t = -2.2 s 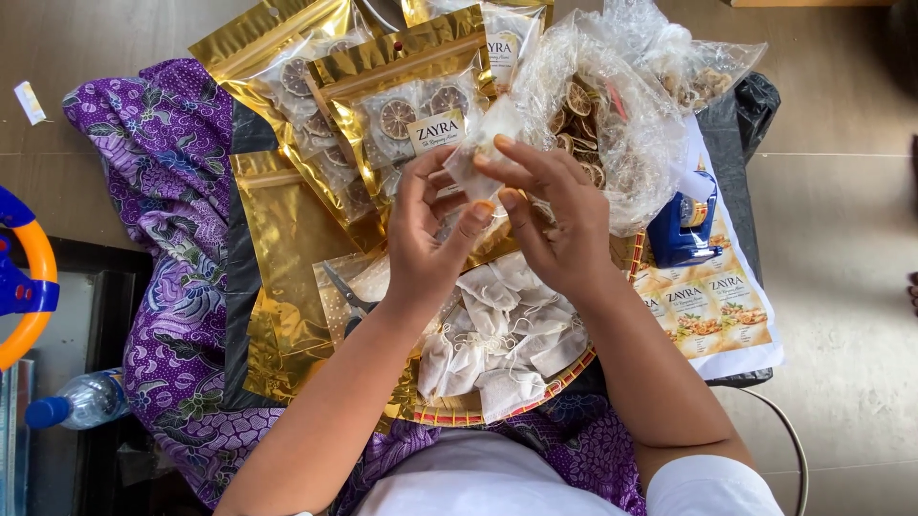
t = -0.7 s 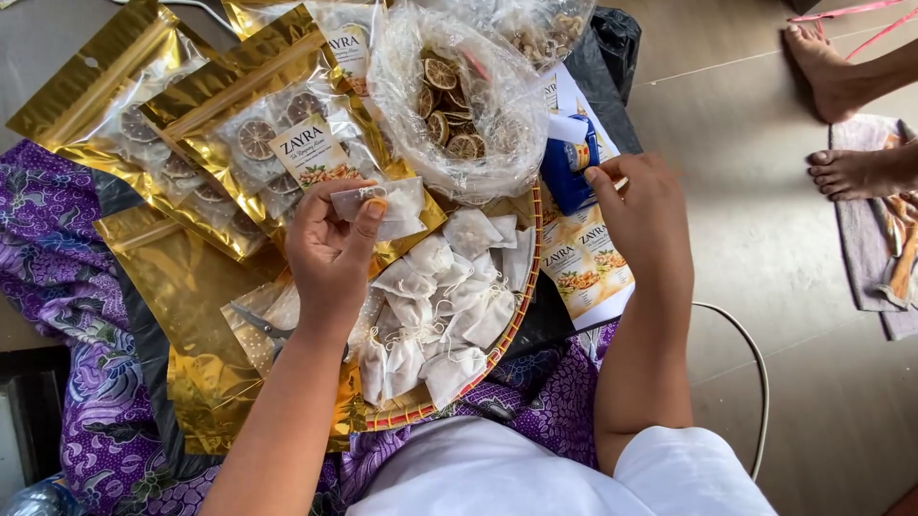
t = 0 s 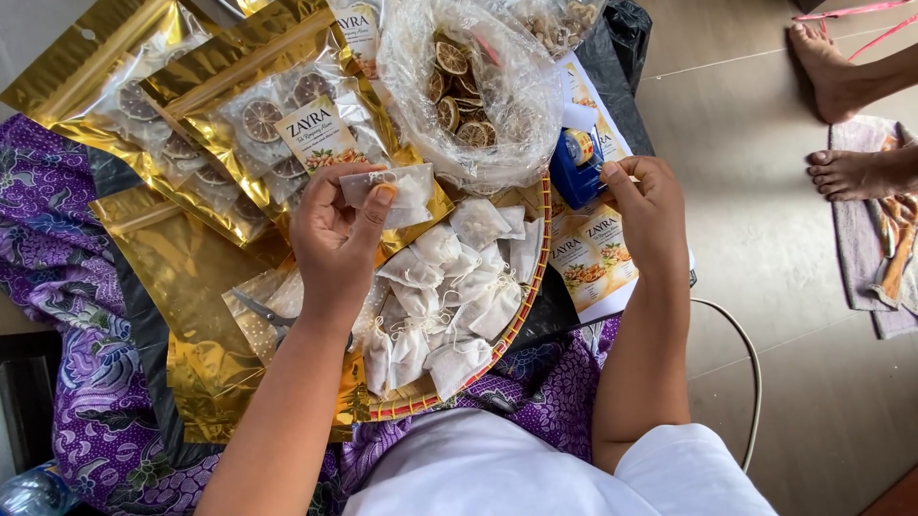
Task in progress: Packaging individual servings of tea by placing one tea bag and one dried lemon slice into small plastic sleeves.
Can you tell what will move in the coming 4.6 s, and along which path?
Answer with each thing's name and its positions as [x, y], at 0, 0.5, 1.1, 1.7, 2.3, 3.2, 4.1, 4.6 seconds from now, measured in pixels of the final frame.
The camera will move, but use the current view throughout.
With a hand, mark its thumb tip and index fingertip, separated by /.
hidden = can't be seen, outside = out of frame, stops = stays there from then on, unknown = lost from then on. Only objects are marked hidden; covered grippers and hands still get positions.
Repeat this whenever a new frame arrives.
filled plastic tea sachet: [390, 195] [384, 199] [384, 199] [384, 199] [457, 198] [386, 164] [388, 160] [372, 161]
strip of clear tape: hidden hidden [595, 194] [595, 198] [497, 184] [364, 142] hidden hidden
left hand: [386, 189]/[379, 176] [482, 238]/[484, 219] [562, 239]/[577, 217] [567, 250]/[574, 231] [446, 185]/[442, 177] [324, 174]/[333, 140] [324, 186]/[333, 152] [320, 200]/[311, 127]
right hand: [614, 160]/[606, 177] [607, 174]/[602, 187] [607, 184]/[597, 196] [604, 191]/[598, 200] [527, 193]/[526, 186] [363, 191]/[393, 94] [359, 188]/[380, 117] [352, 198]/[372, 171]

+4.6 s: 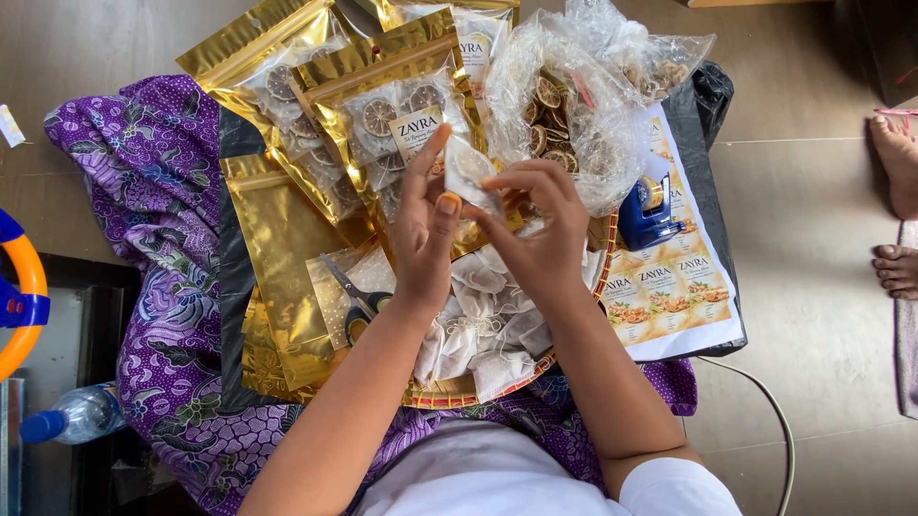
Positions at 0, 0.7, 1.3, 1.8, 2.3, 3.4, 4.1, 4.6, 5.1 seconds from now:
filled plastic tea sachet: [469, 175] [469, 182] [487, 208] stops
frosted dotted plastic sleeve: hidden hidden hidden hidden hidden hidden [419, 276] [430, 228] [461, 227]
black and green scissors: [359, 300] [359, 300] [359, 300] [359, 300] hidden [380, 298] [368, 280] stops
left hand: [455, 201]/[449, 137] [451, 177]/[428, 135] [565, 243]/[593, 235] [633, 313]/[638, 276] [457, 262]/[472, 242] [401, 326]/[393, 276] [388, 309]/[385, 211] [403, 264]/[387, 248] [415, 256]/[412, 239]
right hand: [464, 205]/[488, 184] [496, 188]/[513, 170] [678, 227]/[721, 174] [652, 240]/[719, 188] [602, 240]/[610, 207] [415, 301]/[421, 296] [438, 261]/[433, 247] [465, 216]/[461, 213] [482, 220]/[488, 195]

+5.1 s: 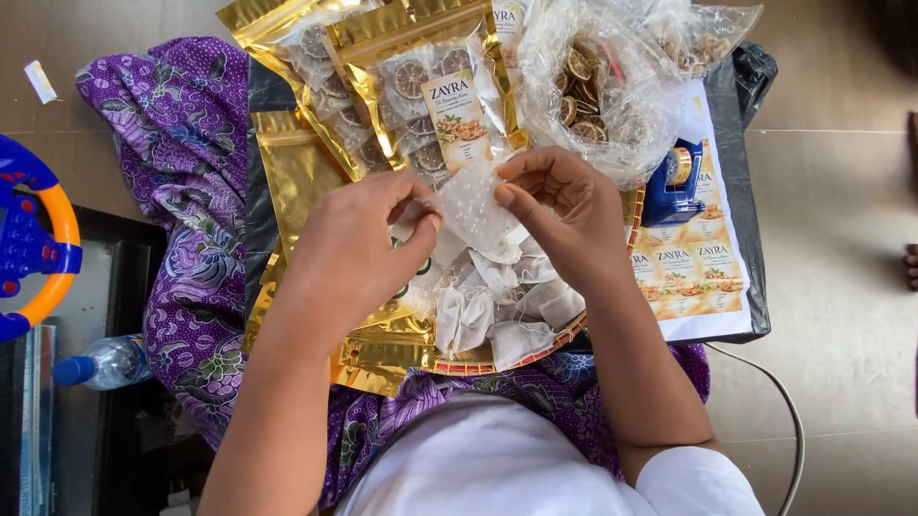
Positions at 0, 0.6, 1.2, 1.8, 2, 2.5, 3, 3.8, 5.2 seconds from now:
frosted dotted plastic sleeve: [476, 205] [501, 56] [502, 77] [435, 116] [450, 130] [473, 145] [488, 163] [483, 142] [482, 149]
white tea bag: hidden [561, 224] [561, 224] [551, 210] [547, 205] [537, 192] [549, 130] [503, 139] [474, 157]
left hand: [427, 231]/[425, 214] [468, 123]/[430, 50] [476, 148]/[445, 78] [440, 110]/[437, 105] [446, 120]/[439, 125] [468, 140]/[449, 153] [491, 149]/[475, 156] [497, 152]/[481, 139] [479, 147]/[473, 135]
right hand: [498, 199]/[506, 175] [528, 125]/[548, 111] [524, 125]/[546, 125] [508, 205]/[491, 184] [536, 239]/[496, 219] [540, 199]/[533, 176] [539, 145]/[556, 112] [511, 134]/[523, 128] [489, 160]/[515, 143]

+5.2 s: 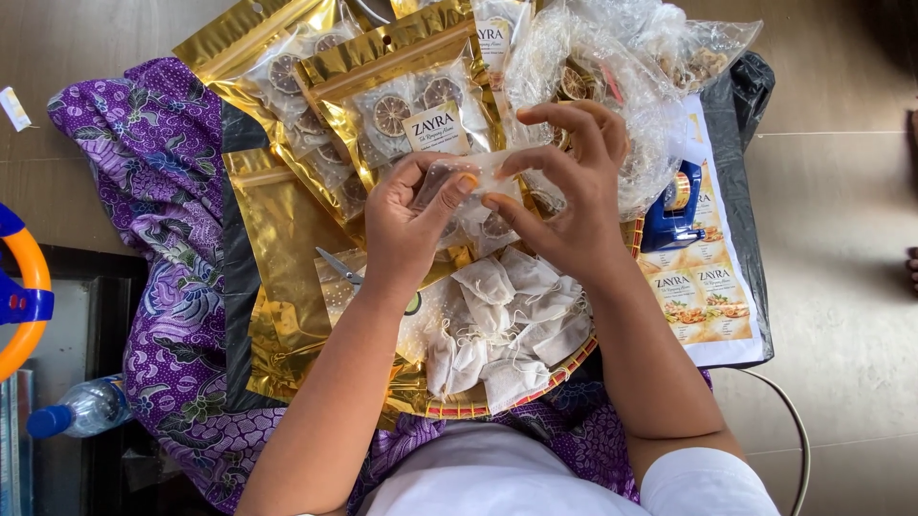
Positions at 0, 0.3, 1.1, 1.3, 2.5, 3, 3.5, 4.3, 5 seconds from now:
frosted dotted plastic sleeve: [470, 186] [470, 186] [479, 181] [508, 211] [542, 248] [491, 174] [555, 253] [474, 193] [477, 186]
white tea bag: [462, 192] [462, 192] [471, 192] [497, 221] hidden [483, 195] [476, 199] [466, 206] [463, 200]
dried lemon slice: hidden hidden hidden hidden [589, 143] [612, 102] [582, 151] [508, 162] [518, 155]
left hand: [467, 185]/[460, 172] [470, 189]/[461, 168] [467, 186]/[461, 170] [508, 212]/[507, 188] [550, 255]/[536, 258] [470, 175]/[466, 162] [566, 260]/[559, 254] [449, 167]/[471, 181] [484, 202]/[482, 160]
right hand: [478, 197]/[504, 178] [482, 197]/[500, 175] [570, 137]/[576, 119] [598, 137]/[585, 117] [599, 151]/[604, 94] [619, 120]/[616, 98] [582, 147]/[591, 140] [515, 169]/[532, 156] [528, 157]/[546, 141]

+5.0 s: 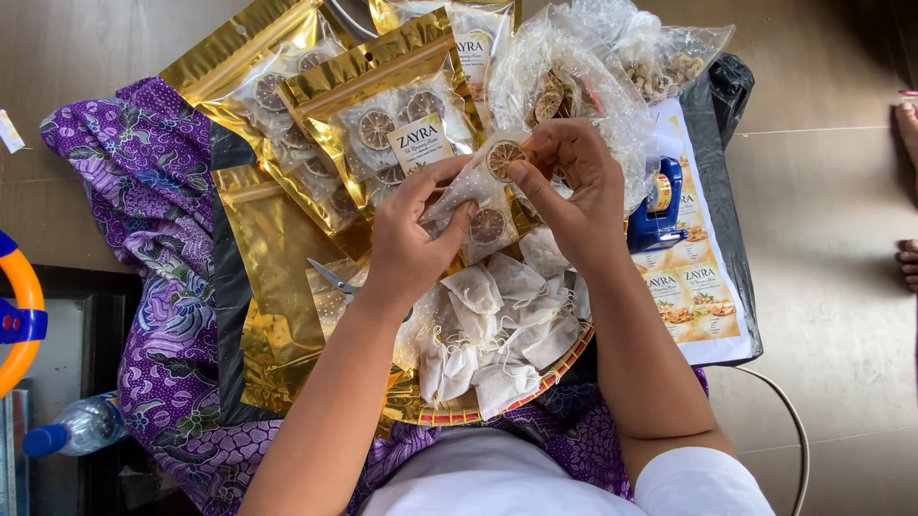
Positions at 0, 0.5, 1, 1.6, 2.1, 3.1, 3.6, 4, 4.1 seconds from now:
frosted dotted plastic sleeve: [466, 189] [476, 180] [480, 170] [475, 163] [475, 164] [483, 173] [478, 178] [465, 172] [463, 172]
white tea bag: [453, 204] [458, 197] [459, 188] [462, 178] [459, 179] [462, 187] [462, 194] [462, 186] [460, 186]
dried lemon slice: [505, 159] [506, 170] [499, 171] [488, 172] [475, 181] [471, 194] [469, 199] [456, 192] [455, 192]
left hand: [473, 205]/[470, 164] [471, 195]/[475, 159] [472, 188]/[500, 162] [451, 184]/[438, 137] [452, 181]/[445, 143] [455, 211]/[454, 127] [473, 201]/[466, 154] [457, 188]/[443, 149] [459, 188]/[443, 150]
right hand: [514, 160]/[531, 145] [518, 165]/[530, 148] [512, 180]/[525, 156] [492, 180]/[508, 161] [488, 180]/[502, 168] [489, 193]/[501, 187] [483, 198]/[497, 184] [493, 178]/[513, 154] [487, 182]/[502, 162]

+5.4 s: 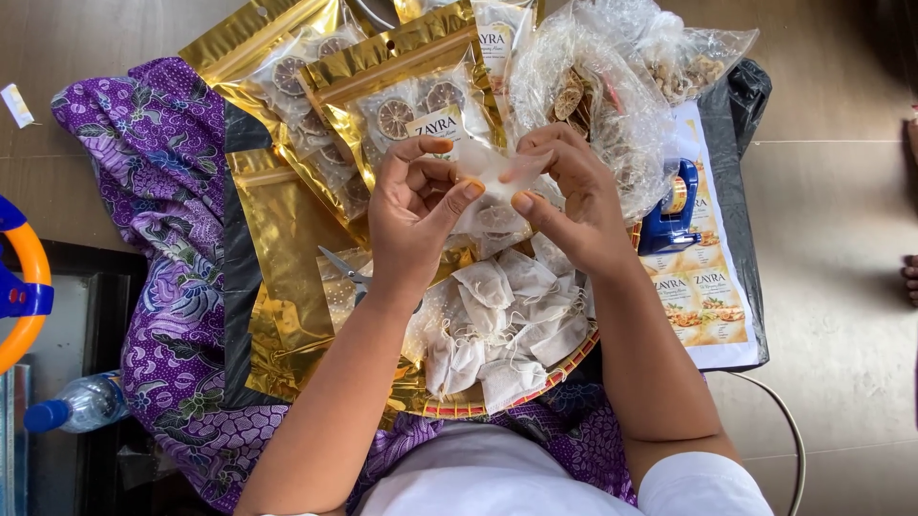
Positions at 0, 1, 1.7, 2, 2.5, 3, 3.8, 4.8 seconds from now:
frosted dotted plastic sleeve: [495, 186] [493, 192] [490, 191] [490, 194] [475, 174] [488, 173] [482, 192] [485, 179]
white tea bag: [492, 206] [488, 213] [482, 213] [483, 217] [470, 197] [483, 194] [482, 195] [482, 177]
dried lemon slice: [493, 216] [488, 223] [481, 223] [482, 227] [473, 207] [489, 202] [492, 195] [488, 180]
left hand: [481, 185]/[443, 145] [481, 186]/[459, 143] [470, 179]/[444, 146] [477, 183]/[453, 153] [453, 173]/[427, 153] [457, 170]/[456, 155] [502, 201]/[482, 165] [489, 194]/[470, 171]
right hand: [509, 193]/[508, 169] [502, 201]/[500, 192] [497, 206]/[496, 182] [491, 218]/[496, 202] [507, 187]/[515, 176] [516, 165]/[551, 137] [519, 175]/[521, 163] [502, 197]/[503, 179]

